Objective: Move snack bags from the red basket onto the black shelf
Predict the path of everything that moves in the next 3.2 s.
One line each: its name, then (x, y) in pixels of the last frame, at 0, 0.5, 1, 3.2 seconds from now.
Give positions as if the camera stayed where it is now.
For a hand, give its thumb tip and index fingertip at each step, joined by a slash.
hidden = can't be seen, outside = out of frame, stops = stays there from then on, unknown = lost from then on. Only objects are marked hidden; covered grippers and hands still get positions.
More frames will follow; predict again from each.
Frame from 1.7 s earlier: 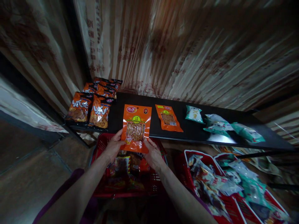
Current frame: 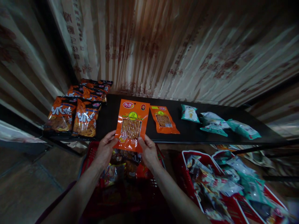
orange snack-stick packet: (132, 126) (126, 119) (124, 105) hidden
left hand: (121, 138)/(119, 131) (115, 134)/(114, 128) (118, 122)/(116, 115) (121, 124)/(125, 121)
right hand: (139, 137)/(136, 132) (133, 128)/(132, 125) (131, 112)/(129, 108) unknown

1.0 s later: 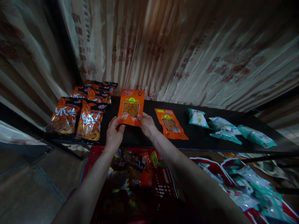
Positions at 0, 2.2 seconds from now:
left hand: (124, 125)/(122, 117) (126, 127)/(131, 124)

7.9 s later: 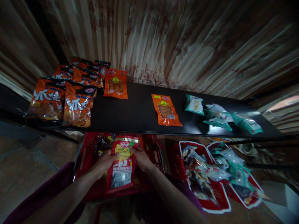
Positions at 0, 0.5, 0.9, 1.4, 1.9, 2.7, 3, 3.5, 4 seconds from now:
red snack bag with yellow sticks pictured: (122, 162) (124, 165) (122, 168) (117, 167) (119, 162) (120, 162) (119, 160) stops
left hand: (121, 153)/(120, 154) (122, 153)/(122, 156) (116, 153)/(118, 155) (109, 152)/(112, 155) (110, 150)/(113, 152) (111, 147)/(113, 150) (109, 144)/(111, 148) (110, 150)/(110, 149) (114, 159)/(113, 153)
right hand: (131, 146)/(128, 148) (130, 148)/(128, 149) (128, 148)/(127, 149) (126, 147)/(124, 148) (128, 146)/(126, 147) (130, 144)/(128, 146) (128, 146)/(127, 148) (125, 151)/(124, 152) unknown

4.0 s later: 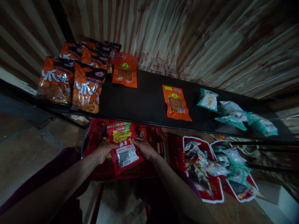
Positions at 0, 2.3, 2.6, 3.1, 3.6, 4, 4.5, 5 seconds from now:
red snack bag with yellow sticks pictured: (124, 147) (118, 140) (119, 143) (124, 146) (122, 145) (121, 146) (118, 146) (117, 146)
left hand: (120, 146)/(119, 141) (113, 140)/(112, 137) (117, 142)/(116, 139) (123, 139)/(123, 141) (117, 136)/(118, 138) (108, 135)/(107, 132) (112, 132)/(112, 128) (109, 134)/(108, 130)

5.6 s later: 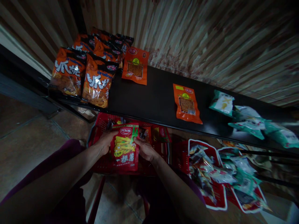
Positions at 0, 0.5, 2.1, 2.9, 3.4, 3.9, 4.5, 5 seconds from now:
red snack bag with yellow sticks pictured: (125, 146) (129, 145) (129, 130) (127, 130) (127, 136) (121, 142) (121, 139) (124, 140)
left hand: (121, 133)/(119, 132) (125, 139)/(124, 137) (123, 144)/(119, 139) (116, 144)/(119, 138) (119, 134)/(118, 133) (114, 128)/(112, 126) (112, 131)/(110, 128) (118, 134)/(115, 131)
right hand: (134, 138)/(131, 138) (137, 135)/(134, 135) (133, 141)/(133, 139) (136, 141)/(135, 137) (135, 140)/(134, 138) (133, 146)/(130, 146) (134, 141)/(131, 141) (134, 141)/(131, 139)

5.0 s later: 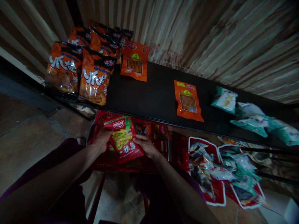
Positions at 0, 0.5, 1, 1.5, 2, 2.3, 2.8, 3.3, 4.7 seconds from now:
red snack bag with yellow sticks pictured: (123, 138) (125, 137) (125, 137) (127, 139) (127, 139) (124, 130) (125, 130) (130, 140) (123, 152)
left hand: (117, 132)/(114, 129) (117, 132)/(113, 127) (119, 133)/(116, 129) (120, 134)/(117, 130) (125, 137)/(124, 136) (123, 135)/(124, 135) (121, 133)/(123, 132) (119, 122)/(124, 128) (124, 143)/(124, 137)
right hand: (133, 139)/(131, 137) (133, 139)/(131, 137) (132, 140)/(130, 137) (130, 142)/(127, 139) (129, 143)/(126, 141) (128, 146)/(121, 142) (128, 147)/(122, 141) (133, 142)/(131, 137) (134, 158)/(128, 153)

